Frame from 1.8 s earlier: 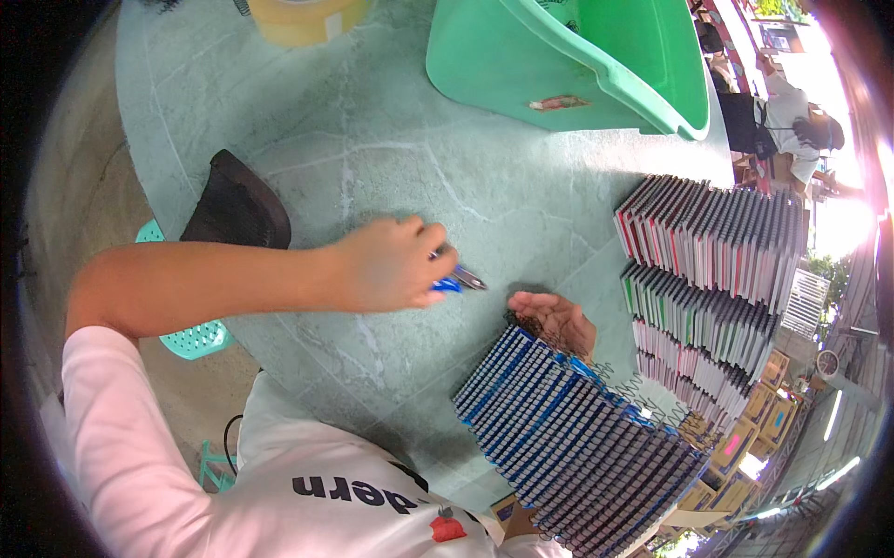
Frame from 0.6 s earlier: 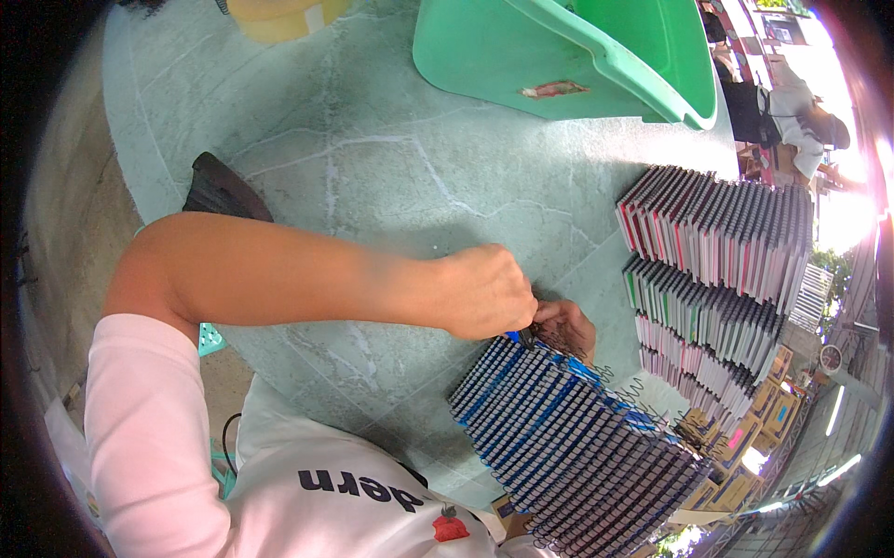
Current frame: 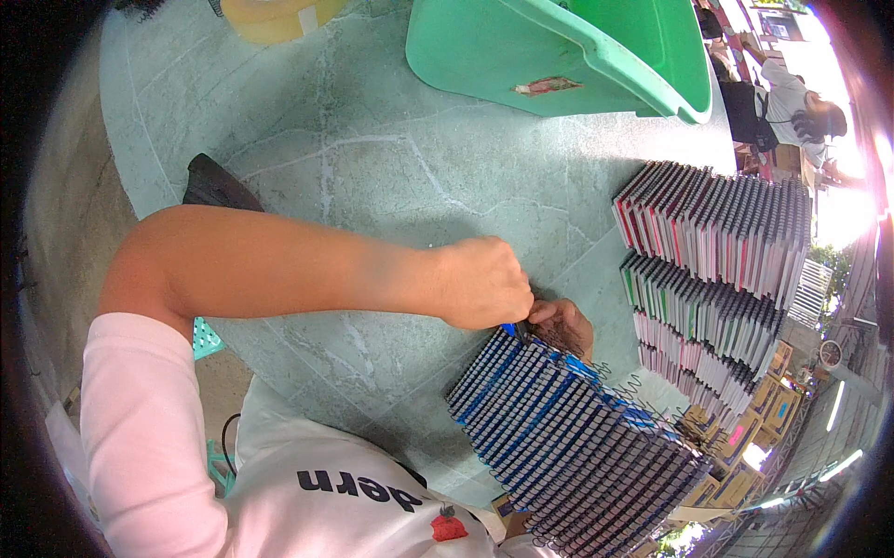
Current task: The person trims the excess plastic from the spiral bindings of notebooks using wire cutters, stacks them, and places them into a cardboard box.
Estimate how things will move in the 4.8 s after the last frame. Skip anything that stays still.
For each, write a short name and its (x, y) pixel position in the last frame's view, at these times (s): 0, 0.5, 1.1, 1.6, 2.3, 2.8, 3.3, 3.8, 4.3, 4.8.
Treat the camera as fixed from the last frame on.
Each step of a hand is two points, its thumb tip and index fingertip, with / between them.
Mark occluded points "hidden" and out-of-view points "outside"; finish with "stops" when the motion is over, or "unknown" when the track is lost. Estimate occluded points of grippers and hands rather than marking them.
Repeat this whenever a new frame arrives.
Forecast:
blue-handled wire cutters: (514, 324) (523, 326) (527, 333) (533, 335) (533, 334) (529, 335) (527, 342) (538, 338) (542, 344) (558, 356)
bunch of black spiral coil clippings: (553, 332) (557, 333) (559, 335) (562, 336) (561, 336) (561, 336) (566, 339) (570, 338) (571, 338) hidden
left hand: (492, 310)/(490, 299) (502, 309)/(503, 300) (508, 317)/(512, 307) (514, 323)/(530, 309) (523, 322)/(530, 310) (511, 325)/(531, 308) (503, 325)/(510, 312) (521, 326)/(529, 313) (514, 321)/(523, 308) (538, 335)/(549, 322)
right hand: (576, 308)/(540, 317) (580, 308)/(534, 320) (584, 309)/(539, 321) (583, 312)/(541, 314) (587, 311)/(552, 312) (597, 318)/(544, 321) (587, 317)/(547, 328) (590, 314)/(541, 315) (606, 316)/(544, 319) (601, 320)/(543, 315)

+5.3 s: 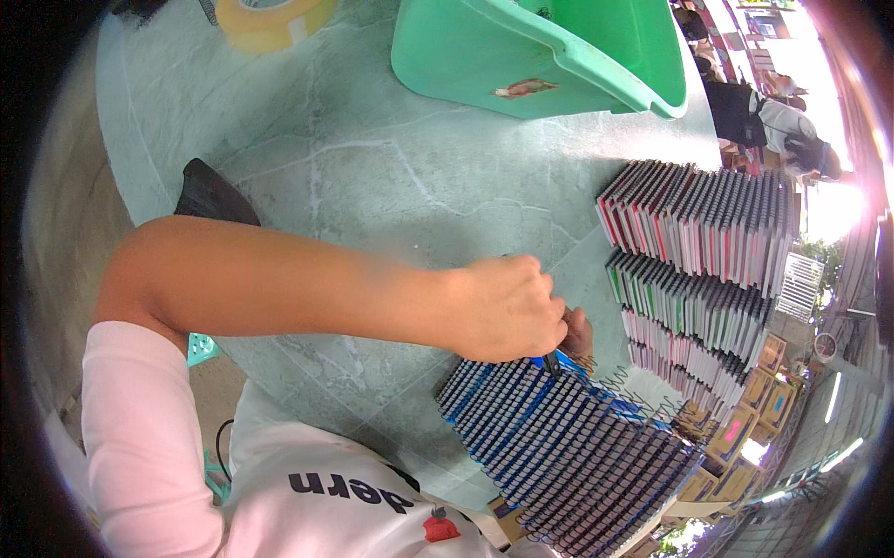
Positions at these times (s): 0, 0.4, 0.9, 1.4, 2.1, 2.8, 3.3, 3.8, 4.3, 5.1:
blue-handled wire cutters: (545, 354) (536, 351) (536, 347) (547, 350) (559, 351) (432, 271) (421, 246) stops
bunch of black spiral coil clippings: hidden hidden hidden hidden hidden (529, 326) (529, 312) (528, 300) (568, 323) (548, 326)
left hand: (525, 335)/(525, 322) (530, 335)/(530, 321) (520, 330)/(530, 315) (533, 331)/(538, 319) (532, 334)/(542, 320) (425, 294)/(446, 259) (565, 376)/(569, 360) (585, 249)/(585, 239) (486, 317)/(490, 309) (478, 317)/(479, 310)
right hand: (586, 311)/(537, 311) (595, 317)/(543, 313) (596, 321)/(540, 322) (599, 321)/(541, 318) (597, 323)/(541, 317) (538, 327)/(519, 325) (541, 329)/(535, 321) (535, 301)/(533, 298) (585, 317)/(577, 309) (552, 317)/(540, 312)

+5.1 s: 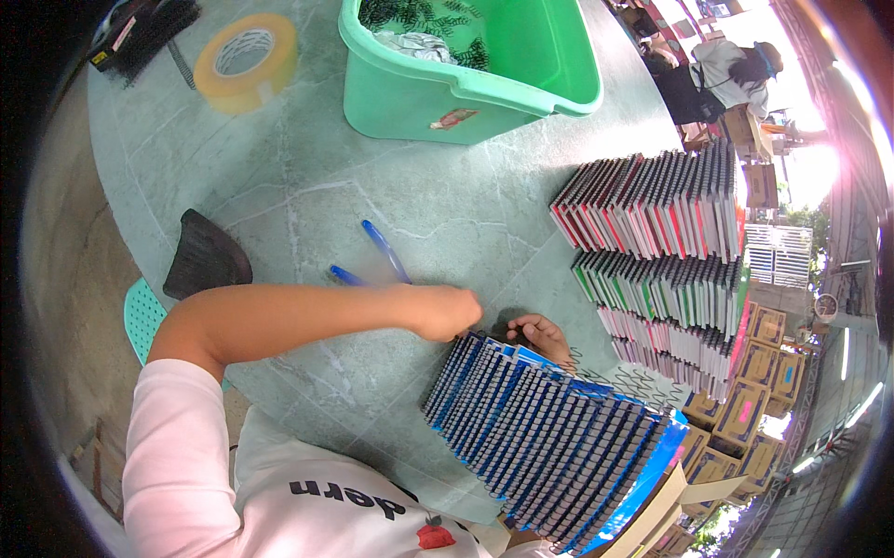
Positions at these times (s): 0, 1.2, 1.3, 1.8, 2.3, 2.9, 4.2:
blue-handled wire cutters: (377, 268) (377, 268) (377, 268) (402, 305) (419, 331) (417, 350) (423, 364)
bunch of black spiral coil clippings: (524, 333) (503, 304) (529, 293) hidden hidden hidden hidden
left hand: (454, 332)/(455, 326) (529, 263)/(534, 293) (555, 254)/(559, 280) (462, 331)/(516, 273) (406, 335)/(420, 310) (447, 332)/(427, 353) (450, 337)/(444, 358)
right hand: (526, 325)/(515, 321) (605, 296)/(557, 273) (619, 307)/(578, 283) (694, 363)/(667, 334) unknown

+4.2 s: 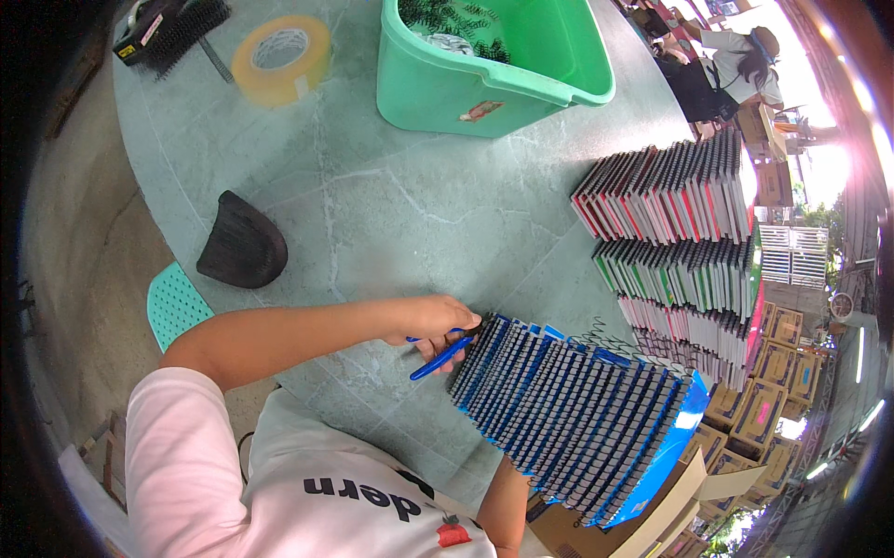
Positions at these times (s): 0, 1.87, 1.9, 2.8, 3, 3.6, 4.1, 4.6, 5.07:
blue-handled wire cutters: (450, 345) (447, 344) (451, 344) (462, 358) (456, 355) (466, 353) (472, 360) (469, 364) (463, 366)
left hand: (476, 320)/(469, 342) (485, 321)/(474, 346) (487, 319)/(477, 345) (496, 330)/(485, 357) (494, 339)/(479, 343) (501, 330)/(490, 346) (505, 332)/(495, 363) (510, 337)/(497, 367) (509, 352)/(496, 361)

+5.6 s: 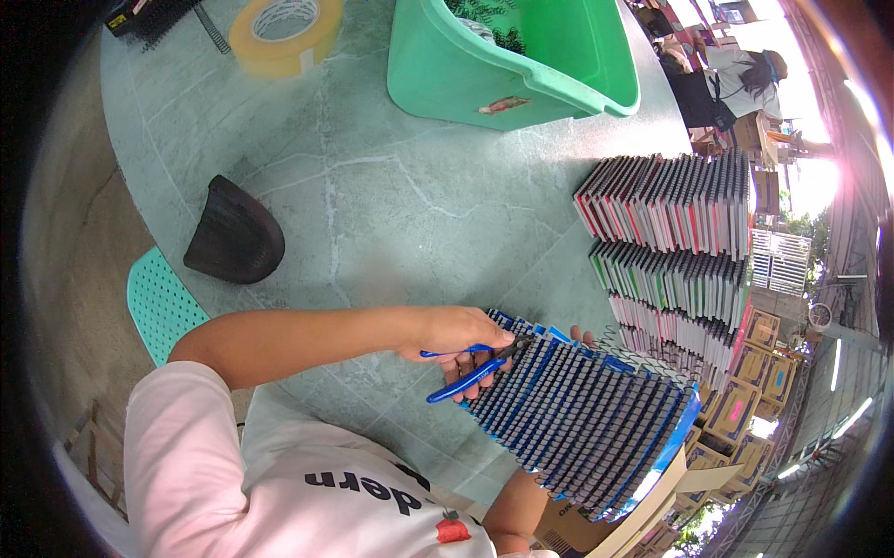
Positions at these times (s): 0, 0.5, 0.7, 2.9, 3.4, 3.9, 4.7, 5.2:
blue-handled wire cutters: (475, 363) (474, 366) hidden (497, 366) (514, 344) (509, 369) (531, 334) (540, 338)
left hand: (512, 337)/(501, 367) (515, 341)/(502, 369) (509, 357)/(494, 340) (536, 339)/(527, 373) (535, 361)/(513, 345) (552, 348)/(531, 376) (527, 351)/(525, 320) (524, 352)/(540, 320)
right hand: (605, 342)/(586, 330) (605, 363)/(585, 339) (601, 353)/(582, 335) unknown

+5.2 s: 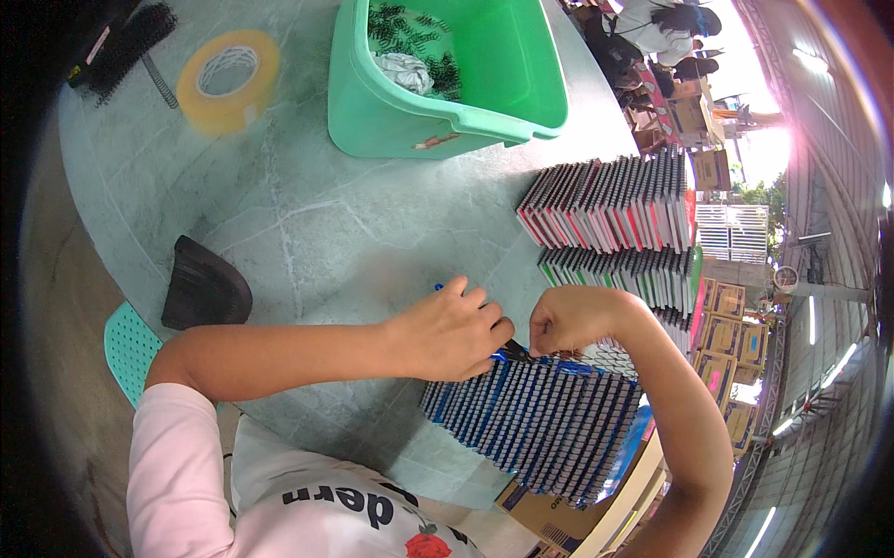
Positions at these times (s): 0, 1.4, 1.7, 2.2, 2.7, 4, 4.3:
blue-handled wire cutters: (496, 349) (507, 354) (506, 354) (505, 347) (517, 343) (525, 359) (524, 361)
left hand: (483, 364)/(494, 333) (486, 356)/(494, 336) (482, 355)/(487, 340) (479, 358)/(490, 331) (494, 352)/(503, 330) (504, 354)/(510, 340) (505, 355)/(509, 344)

